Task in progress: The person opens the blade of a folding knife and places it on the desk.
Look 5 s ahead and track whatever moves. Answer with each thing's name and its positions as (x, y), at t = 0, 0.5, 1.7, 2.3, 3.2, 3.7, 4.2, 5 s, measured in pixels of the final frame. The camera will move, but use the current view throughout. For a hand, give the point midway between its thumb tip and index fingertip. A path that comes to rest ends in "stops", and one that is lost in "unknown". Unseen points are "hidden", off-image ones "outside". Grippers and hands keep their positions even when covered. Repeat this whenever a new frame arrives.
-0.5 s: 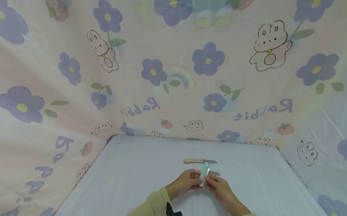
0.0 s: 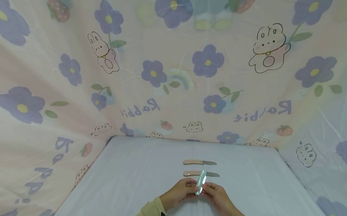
mint green folding knife: (201, 182) (200, 182) (198, 183) (197, 186) (198, 192) (198, 195) (198, 199) hidden
left hand: (201, 188) (200, 187) (196, 190) (195, 192) (193, 196) (192, 198) (190, 201) unknown
right hand: (204, 187) (204, 186) (204, 190) (209, 195) (216, 201) (218, 204) (218, 208) unknown

